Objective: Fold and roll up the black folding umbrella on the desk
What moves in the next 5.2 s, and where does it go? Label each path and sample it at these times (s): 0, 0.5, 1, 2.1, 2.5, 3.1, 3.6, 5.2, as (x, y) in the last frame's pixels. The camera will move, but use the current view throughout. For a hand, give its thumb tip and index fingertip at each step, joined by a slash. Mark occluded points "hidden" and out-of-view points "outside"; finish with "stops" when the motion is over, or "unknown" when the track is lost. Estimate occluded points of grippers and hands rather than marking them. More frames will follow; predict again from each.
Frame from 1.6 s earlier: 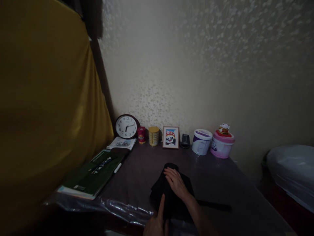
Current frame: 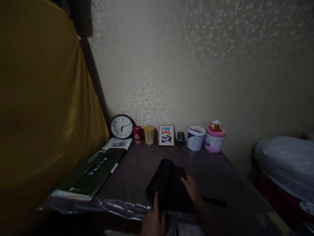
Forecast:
black folding umbrella: (167, 187) (165, 186) (164, 187) (164, 187) (163, 186) stops
left hand: (161, 211)/(155, 192) (161, 212)/(154, 193) (161, 213)/(152, 189) (160, 210)/(154, 192) (160, 209)/(153, 193) (158, 203)/(150, 191) (157, 204)/(150, 191) (155, 206)/(150, 193)

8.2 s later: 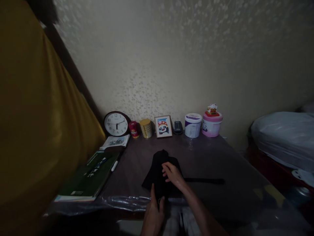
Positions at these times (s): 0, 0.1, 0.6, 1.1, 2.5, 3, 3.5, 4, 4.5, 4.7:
left hand: (161, 196)/(152, 184) (161, 195)/(153, 184) (161, 196)/(153, 185) (161, 197)/(152, 187) (161, 197)/(150, 185) (161, 196)/(155, 184) (160, 195)/(154, 184) (160, 193)/(153, 182) (157, 185)/(151, 180) (157, 187)/(151, 181)
right hand: (163, 166)/(161, 166) (164, 171)/(162, 172) (165, 168)/(161, 164) (153, 165)/(150, 165) (153, 172)/(150, 175) (157, 169)/(155, 170) (162, 153)/(161, 149) (182, 166)/(179, 166) (183, 163)/(181, 169) (181, 162)/(179, 168)

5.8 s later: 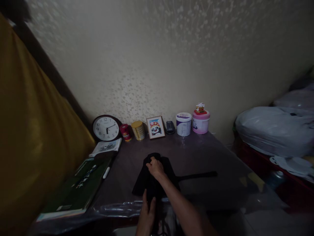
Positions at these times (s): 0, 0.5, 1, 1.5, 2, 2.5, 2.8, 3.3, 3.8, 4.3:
left hand: (153, 195)/(145, 189) (158, 200)/(148, 183) (158, 197)/(148, 182) (156, 196)/(147, 182) stops
right hand: (148, 164)/(149, 161) (149, 165)/(150, 162) (146, 165)/(146, 164) (155, 172)/(150, 170) (151, 154)/(148, 151) (162, 153)/(159, 151) (173, 160)/(171, 162) (170, 163)/(171, 168) (165, 164)/(162, 161) (150, 163)/(152, 155)

